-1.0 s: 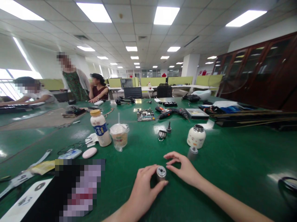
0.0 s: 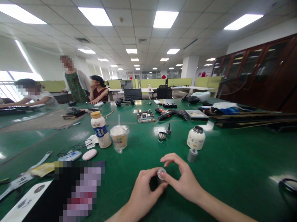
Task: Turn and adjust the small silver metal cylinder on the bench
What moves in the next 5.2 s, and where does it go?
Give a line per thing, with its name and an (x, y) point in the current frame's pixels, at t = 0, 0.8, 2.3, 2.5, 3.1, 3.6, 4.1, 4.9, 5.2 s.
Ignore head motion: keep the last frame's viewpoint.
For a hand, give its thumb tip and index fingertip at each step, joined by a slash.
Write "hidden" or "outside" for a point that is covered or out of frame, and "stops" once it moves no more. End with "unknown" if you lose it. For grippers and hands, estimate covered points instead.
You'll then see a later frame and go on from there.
left hand: (163, 184)/(163, 171) (165, 185)/(164, 171) (169, 189)/(161, 173) (164, 190)/(163, 169) (164, 189)/(164, 170) (169, 191)/(163, 176) (170, 195)/(164, 173) (168, 191)/(164, 172) (165, 184)/(164, 165)
right hand: (162, 173)/(160, 162) (168, 164)/(167, 157) (168, 162)/(168, 158) (164, 169)/(165, 165) (160, 174)/(159, 169) (163, 172)/(161, 171) (168, 167)/(166, 162) (164, 176)/(164, 166) (166, 183)/(161, 165)

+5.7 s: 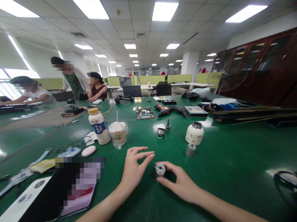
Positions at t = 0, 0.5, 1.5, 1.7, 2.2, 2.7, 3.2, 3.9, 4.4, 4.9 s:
left hand: (152, 159)/(154, 156) (158, 163)/(161, 161) (160, 169)/(161, 152) (159, 170)/(158, 150) (161, 166)/(159, 152) (151, 160)/(148, 153) (161, 168)/(160, 156) (155, 158)/(153, 148) (157, 161)/(154, 151) (160, 169)/(160, 152)

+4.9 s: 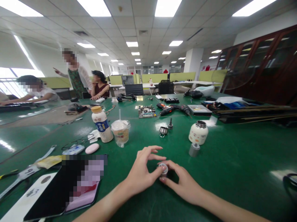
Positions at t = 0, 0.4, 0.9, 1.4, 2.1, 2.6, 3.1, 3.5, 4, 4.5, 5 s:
left hand: (164, 168)/(163, 151) (155, 159)/(152, 151) (164, 165)/(160, 153) (163, 167)/(163, 151) (153, 160)/(151, 151) (162, 166)/(165, 153) (159, 158)/(156, 148) (152, 158)/(151, 150) (164, 166)/(164, 155) (162, 162)/(160, 150) (152, 164)/(152, 155)
right hand: (161, 179)/(158, 168) (162, 180)/(161, 158) (160, 182)/(159, 165) (162, 181)/(161, 159) (161, 183)/(158, 165) (161, 182)/(159, 162) (162, 182)/(157, 164) (161, 181)/(158, 165) (162, 182)/(158, 167) (162, 181)/(159, 167) (161, 181)/(160, 168)

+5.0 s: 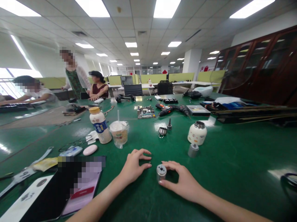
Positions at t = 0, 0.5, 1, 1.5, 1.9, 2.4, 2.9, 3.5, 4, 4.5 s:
left hand: (151, 165)/(151, 156) (161, 166)/(159, 153) (162, 168)/(161, 152) (160, 160)/(154, 146) (154, 160)/(152, 149) (161, 167)/(161, 154) (162, 168)/(161, 151) (162, 166)/(160, 151) (150, 164)/(150, 152) (159, 165)/(157, 155)
right hand: (160, 183)/(159, 170) (160, 183)/(159, 171) (160, 182)/(159, 171) (160, 183)/(159, 170) (160, 184)/(160, 170) (160, 184)/(159, 171) (159, 183)/(159, 171) (160, 184)/(159, 170) (160, 184)/(159, 170) (168, 163)/(162, 159)

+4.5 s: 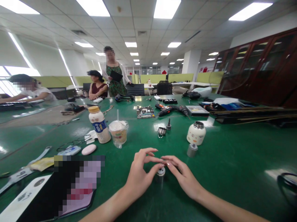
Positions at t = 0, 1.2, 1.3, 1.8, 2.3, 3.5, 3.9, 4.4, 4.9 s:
left hand: (159, 164)/(156, 154) (163, 182)/(161, 163) (163, 181)/(163, 166) (162, 182)/(164, 167) (164, 182)/(164, 166) (165, 183)/(165, 165) (166, 184)/(165, 168) stops
right hand: (167, 162)/(162, 159) (167, 163)/(165, 158) (163, 167)/(163, 158) (166, 159)/(166, 156) (165, 162)/(164, 158) (168, 159)/(167, 154) (163, 166)/(160, 161) (162, 168)/(162, 160) (168, 159)/(168, 154)

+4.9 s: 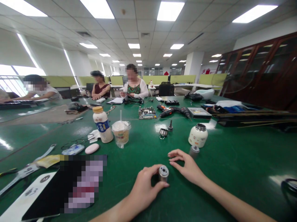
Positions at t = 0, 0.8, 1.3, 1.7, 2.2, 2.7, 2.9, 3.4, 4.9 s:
right hand: (170, 161)/(169, 155) (165, 168)/(164, 161) (171, 159)/(170, 154) (166, 165)/(166, 159) (165, 167)/(164, 160) (172, 159)/(171, 154) (170, 159)/(170, 154) (166, 165)/(165, 161) (164, 169)/(164, 161)

